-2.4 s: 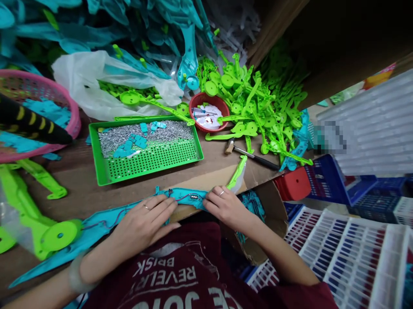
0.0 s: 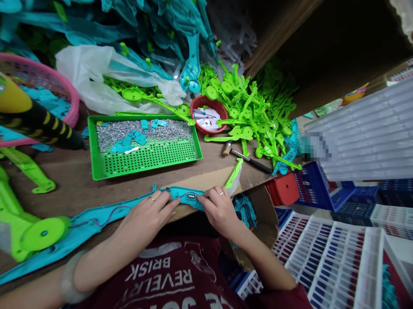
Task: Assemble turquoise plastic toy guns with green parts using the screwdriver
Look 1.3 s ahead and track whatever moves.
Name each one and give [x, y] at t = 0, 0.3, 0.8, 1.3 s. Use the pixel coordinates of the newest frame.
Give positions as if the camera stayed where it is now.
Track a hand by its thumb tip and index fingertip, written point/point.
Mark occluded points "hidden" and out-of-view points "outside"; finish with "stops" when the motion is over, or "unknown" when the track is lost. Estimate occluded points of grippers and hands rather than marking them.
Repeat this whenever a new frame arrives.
left hand: [170, 209]/[179, 199] [163, 207]/[178, 199] stops

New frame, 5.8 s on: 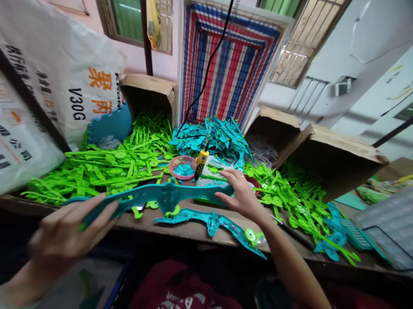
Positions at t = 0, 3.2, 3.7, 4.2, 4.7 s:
turquoise toy shell cover: [166, 196] [217, 211] [198, 214] [177, 214] [210, 215]

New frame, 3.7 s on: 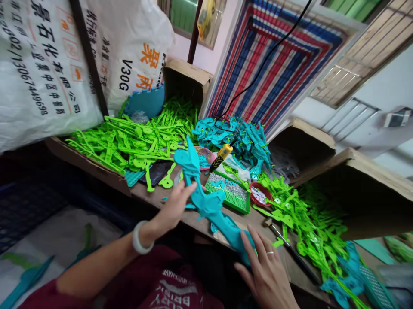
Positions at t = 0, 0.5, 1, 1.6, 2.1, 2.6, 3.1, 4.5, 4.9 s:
turquoise toy shell half with wiring: [213, 227] [213, 227] [213, 227] [213, 222] [208, 228] [204, 215] hidden hidden hidden
turquoise toy shell cover: [210, 206] [192, 199] [216, 213] [215, 215] [210, 220] [210, 216] [219, 225] [211, 223] [212, 223]
yellow and black electric screwdriver: [221, 158] [221, 158] [221, 158] [221, 158] [221, 158] [221, 158] [221, 158] [221, 158] [232, 157]
green toy arm with clear blade: [266, 236] [266, 236] [266, 236] [266, 236] [266, 236] [265, 244] [267, 250] [260, 243] [260, 243]
left hand: [197, 178]/[198, 182] [211, 179]/[213, 164] [180, 188]/[178, 179] [181, 209]/[189, 196] [195, 223]/[204, 210] [220, 254]/[234, 232] [233, 260]/[246, 249] [213, 240]/[223, 233] [213, 240]/[225, 234]
right hand: [245, 257]/[245, 233] [222, 206]/[214, 190] [233, 226]/[230, 213] [228, 236]/[229, 218] [228, 239]/[233, 230] [264, 246]/[260, 242] [259, 267]/[255, 251] unknown

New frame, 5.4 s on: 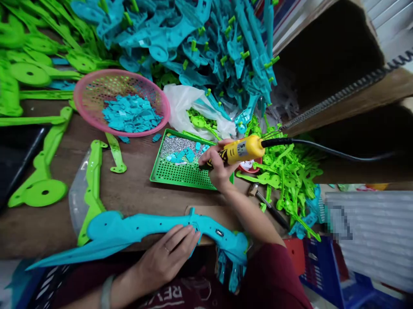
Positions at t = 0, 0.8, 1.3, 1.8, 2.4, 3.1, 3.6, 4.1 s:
turquoise toy shell cover: [181, 223] [180, 223] [178, 224] [181, 227] [179, 224] [176, 225] [186, 231] [186, 231]
yellow and black electric screwdriver: [235, 152] [269, 197] [224, 227] [224, 185] [225, 146] [244, 308] [271, 157] [279, 154]
left hand: [183, 249]/[200, 238] [183, 250]/[195, 239] [179, 254]/[192, 243] [181, 250]/[194, 241] [182, 248]/[193, 231] [177, 246]/[188, 233] [187, 189]/[193, 179] [213, 186]/[216, 185]
right hand: [211, 150]/[217, 140] [226, 190]/[231, 177] [193, 229]/[207, 208] unknown

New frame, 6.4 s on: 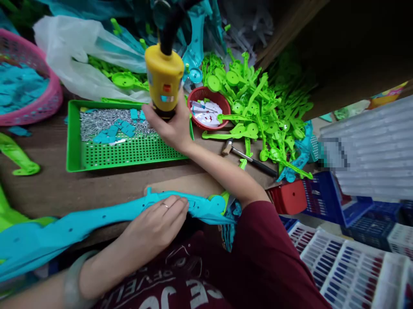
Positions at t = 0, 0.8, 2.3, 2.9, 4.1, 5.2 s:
turquoise toy shell cover: [145, 206] [151, 210] [158, 208] [157, 199] [159, 199] [155, 207]
yellow and black electric screwdriver: hidden [170, 80] hidden [160, 80] hidden [261, 202]
left hand: [173, 215]/[187, 205] [186, 222]/[195, 205] [185, 227]/[192, 219] [194, 213]/[201, 196] [202, 214]/[208, 199] [207, 230]/[212, 223]

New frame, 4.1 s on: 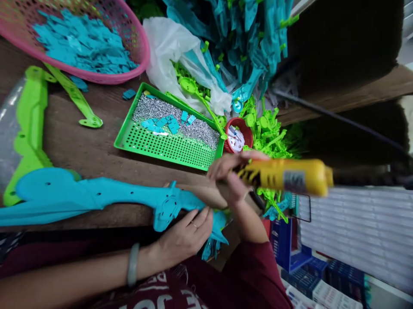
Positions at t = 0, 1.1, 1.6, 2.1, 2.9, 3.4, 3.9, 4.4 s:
turquoise toy shell cover: [163, 202] [158, 208] [160, 206] [156, 206] [153, 208] [153, 208] [152, 208] [145, 208]
yellow and black electric screwdriver: hidden [311, 251] [279, 180] [262, 141] [314, 256] [275, 248] [273, 160] [257, 140]
left hand: [206, 231]/[214, 218] [203, 248]/[209, 242] [202, 246]/[205, 248] [206, 246]/[205, 241] [204, 245]/[205, 243] [201, 244]/[203, 243] [205, 242]/[205, 239] [204, 239]/[203, 237]

